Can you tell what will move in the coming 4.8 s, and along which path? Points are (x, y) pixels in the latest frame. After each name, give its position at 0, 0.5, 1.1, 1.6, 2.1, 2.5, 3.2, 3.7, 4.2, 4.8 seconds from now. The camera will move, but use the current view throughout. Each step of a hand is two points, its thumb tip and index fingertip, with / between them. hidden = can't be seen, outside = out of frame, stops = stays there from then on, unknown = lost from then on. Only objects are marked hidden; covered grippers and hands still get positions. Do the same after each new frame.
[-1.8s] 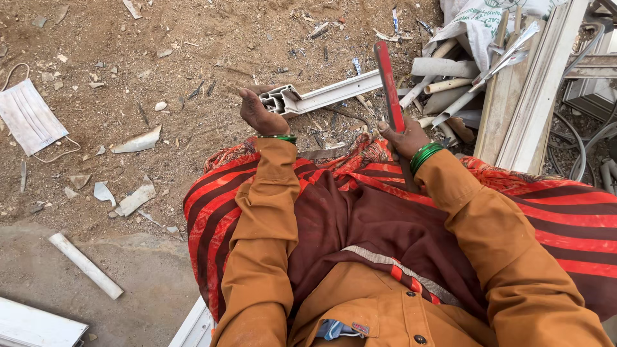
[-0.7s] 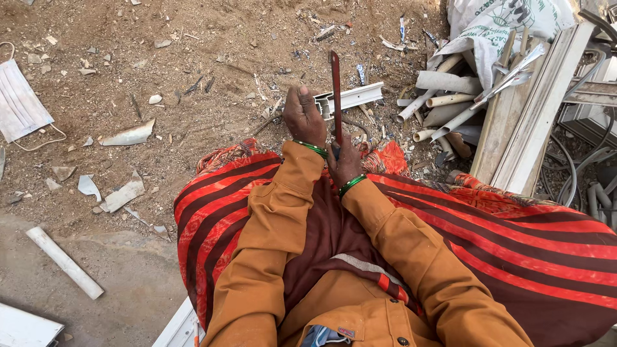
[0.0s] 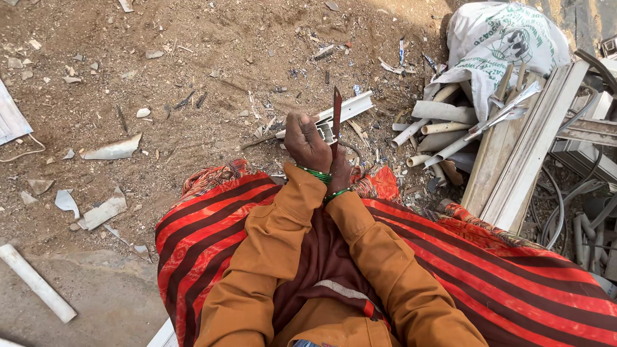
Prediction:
white L-shaped PVC window frame piece: (324, 120) (323, 118) (325, 115) (324, 125) (324, 123) (320, 121) (314, 128) (313, 130) (314, 131) (322, 140)
red hacksaw-blade knife with brown handle: (335, 140) (333, 154) (334, 129) (351, 138) (345, 134) (339, 133) (337, 127) (337, 126) (340, 136) (336, 129)
left hand: (304, 116)/(309, 124) (301, 111)/(310, 119) (301, 103)/(308, 111) (296, 90)/(307, 106) (301, 85)/(310, 102) (289, 80)/(308, 99) (283, 79)/(305, 95) (291, 67)/(306, 85) (290, 69)/(304, 90) (304, 87)/(311, 99)
right hand: (340, 146)/(322, 150) (317, 167)/(329, 156) (320, 148)/(330, 141) (334, 144)/(342, 144) (330, 144)/(339, 137) (324, 144)/(334, 140) (323, 142)/(335, 137) (323, 135)/(334, 129) (328, 146)/(337, 139) (320, 137)/(331, 130)

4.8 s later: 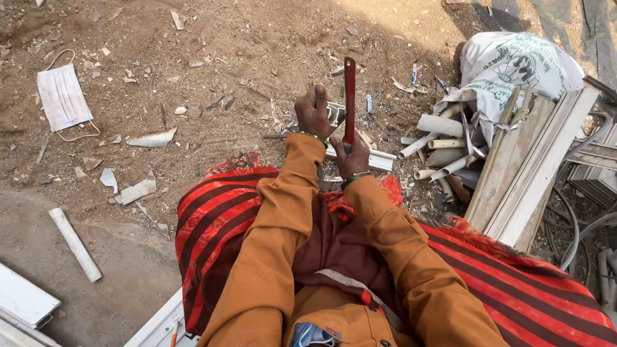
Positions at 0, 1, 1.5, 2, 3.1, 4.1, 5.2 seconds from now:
white L-shaped PVC window frame piece: (334, 137) (324, 162) (325, 163) (325, 146) (292, 152) (298, 152) (293, 156)
red hacksaw-blade knife with brown handle: (349, 133) (379, 137) (379, 137) (372, 127) (320, 142) (320, 128) (319, 145)
left hand: (319, 88)/(327, 102) (302, 136)/(311, 147) (308, 139)/(313, 151) (300, 111)/(312, 124) (253, 96)/(281, 112) (263, 103)/(294, 117) (258, 99)/(290, 114)
right hand: (334, 139)/(345, 134) (343, 149)/(337, 157) (330, 161)/(326, 162) (371, 142)/(378, 131) (323, 155)/(327, 133) (325, 148)/(329, 128) (320, 159)/(329, 137)

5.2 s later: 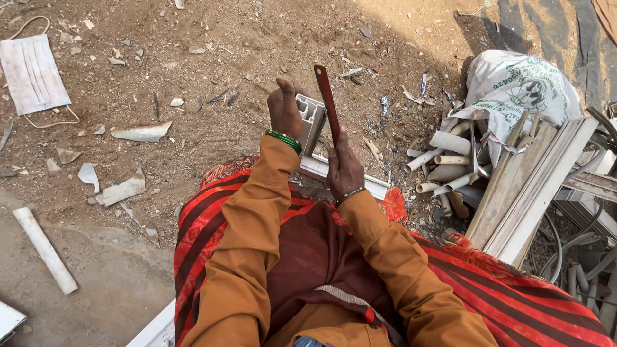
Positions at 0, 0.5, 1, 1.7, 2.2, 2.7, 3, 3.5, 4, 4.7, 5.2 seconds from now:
white L-shaped PVC window frame piece: (308, 147) (306, 150) (299, 158) (305, 151) (311, 148) (314, 142) (319, 145) (317, 144) (321, 149) (310, 151) (315, 139)
red hacksaw-blade knife with brown handle: (336, 137) (336, 150) (354, 146) (341, 143) (340, 137) (338, 109) (344, 120) (340, 124) (343, 102) (378, 140) (374, 135)
left hand: (280, 80)/(306, 100) (272, 80)/(301, 100) (263, 77)/(300, 99) (276, 80)/(310, 103) (281, 89)/(310, 105) (290, 88)/(317, 104) (301, 84)/(315, 102) (291, 81)/(307, 100) (302, 90)/(319, 108) (274, 84)/(305, 109) (279, 83)/(306, 101)
right hand: (332, 152)/(345, 129) (333, 166)/(345, 142) (353, 157)/(358, 122) (339, 154)/(352, 127) (336, 155)/(354, 127) (338, 154)/(348, 114) (344, 156)/(353, 119) (341, 155)/(351, 123) (344, 136)/(355, 106) (373, 133)/(388, 106) (379, 143)/(371, 120)

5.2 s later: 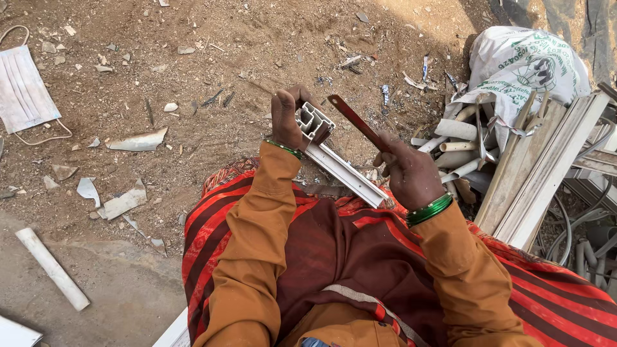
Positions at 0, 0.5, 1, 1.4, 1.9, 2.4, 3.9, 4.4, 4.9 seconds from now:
white L-shaped PVC window frame piece: (318, 149) (326, 161) (336, 175) (340, 179) (346, 179) (351, 173) (342, 164) (335, 148) (334, 153)
red hacksaw-blade knife with brown handle: (381, 145) (499, 154) (495, 161) (454, 109) (462, 172) (447, 175) (419, 138) (400, 130) (400, 130)
left hand: (279, 93)/(308, 109) (308, 113)/(333, 125) (325, 116)/(347, 131) (328, 119)/(353, 135) (334, 125)/(351, 129) (338, 120)/(346, 125) (320, 124)/(334, 129) (323, 117)/(330, 124) (338, 110)/(324, 122)
right hand: (386, 153)/(377, 129) (440, 168)/(413, 142) (425, 177)/(398, 150) (445, 121)/(401, 125) (455, 195)/(411, 149) (441, 189)/(406, 152) (397, 128)/(396, 120) (349, 128)/(337, 141) (340, 129)/(336, 140)

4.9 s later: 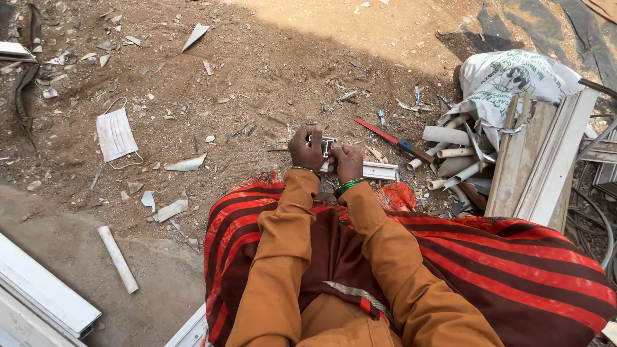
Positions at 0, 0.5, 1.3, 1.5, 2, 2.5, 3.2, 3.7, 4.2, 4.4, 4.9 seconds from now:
white L-shaped PVC window frame piece: (328, 162) (365, 173) (364, 171) (366, 173) (362, 170) (360, 172) (368, 173) (369, 180) (345, 169) (345, 168) (371, 173)
thin grey rubber seal strip: hidden hidden hidden hidden (332, 141) (329, 145) hidden hidden (327, 158) (330, 167) (328, 165)
left hand: (318, 124)/(313, 137) (338, 117)/(322, 128) (334, 113)/(320, 126) (331, 113)/(321, 126) (322, 109)/(317, 116) (322, 103)/(316, 113) (348, 112)/(326, 129) (345, 120)/(327, 136) (346, 107)/(324, 121) (347, 104)/(324, 121) (356, 126)/(336, 130)
right hand: (333, 145)/(331, 154) (333, 148)/(329, 157) (334, 140)/(327, 155) (331, 138)/(326, 152) (332, 138)/(331, 150) (328, 151)/(331, 165) (330, 142)/(322, 143) (328, 144)/(321, 145) (332, 183)/(333, 176) (330, 210)/(339, 202) (327, 154)/(317, 157)

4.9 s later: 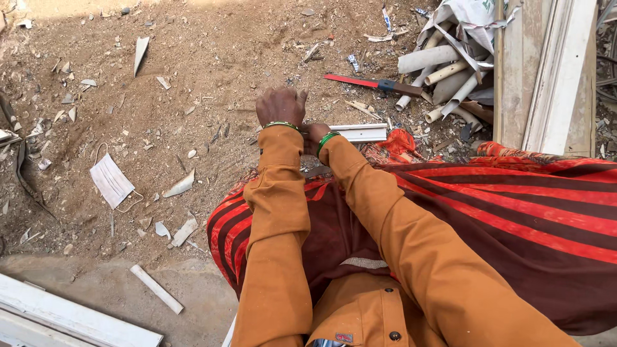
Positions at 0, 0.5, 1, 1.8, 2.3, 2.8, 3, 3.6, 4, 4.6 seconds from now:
white L-shaped PVC window frame piece: (343, 133) (325, 134) (312, 129) (314, 134) (288, 134) (281, 115) (274, 119) (297, 88) (225, 98) (222, 133)
thin grey rubber seal strip: (304, 136) (303, 134) (311, 150) (308, 149) (300, 138) (300, 169) (295, 179) (313, 178) (324, 177) hidden
left hand: (308, 90)/(291, 101) (294, 103)/(283, 101) (279, 89)/(275, 89) (278, 80)/(278, 84) (249, 115)/(224, 98) (273, 183)/(231, 122) (274, 141)/(243, 109) (310, 104)/(273, 89) (239, 84)/(208, 98) (202, 102)/(203, 116)
right hand: (302, 122)/(295, 129) (308, 145)/(309, 140) (320, 164)/(319, 155) (311, 150)/(313, 150) (303, 135)/(303, 141) (281, 115)/(279, 127) (278, 115)/(278, 130) (289, 130)/(291, 130) (324, 184)/(320, 178) (336, 114)/(331, 103)

